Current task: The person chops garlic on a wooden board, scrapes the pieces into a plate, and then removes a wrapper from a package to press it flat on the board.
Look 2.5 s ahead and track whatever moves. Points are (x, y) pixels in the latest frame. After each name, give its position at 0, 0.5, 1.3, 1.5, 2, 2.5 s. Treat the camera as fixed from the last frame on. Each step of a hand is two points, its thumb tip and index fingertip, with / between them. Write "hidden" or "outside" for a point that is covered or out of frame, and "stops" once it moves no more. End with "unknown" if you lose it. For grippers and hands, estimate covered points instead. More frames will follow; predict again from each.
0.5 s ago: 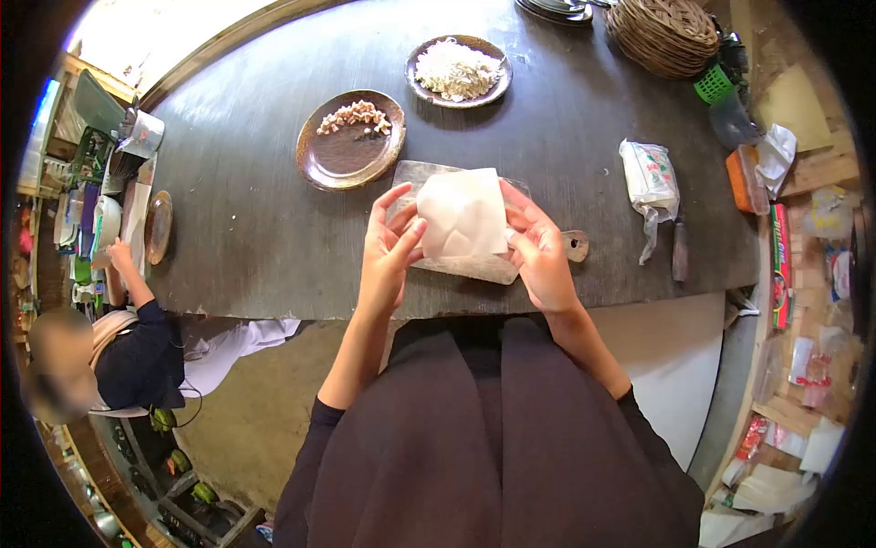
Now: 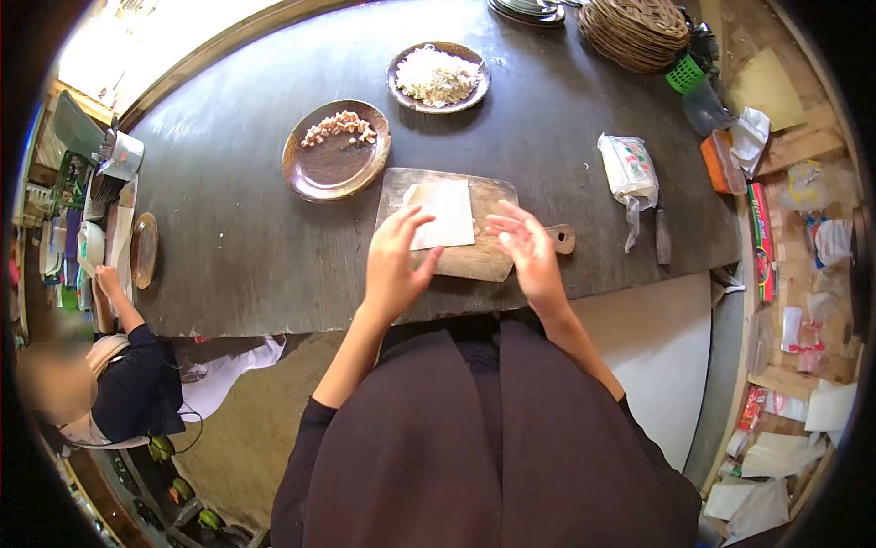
square white dough wrapper: (442, 215) (437, 217) (453, 228) (453, 227) (454, 225) (464, 224)
left hand: (432, 244)/(425, 214) (414, 198)/(414, 185) (425, 202)/(424, 194) (426, 196)/(429, 186) (441, 244)/(447, 207) (456, 242)/(460, 203)
right hand: (503, 234)/(500, 204) (455, 207)/(450, 184) (479, 213)/(484, 208) (479, 210)/(486, 207) (455, 247)/(466, 209) (470, 251)/(475, 217)

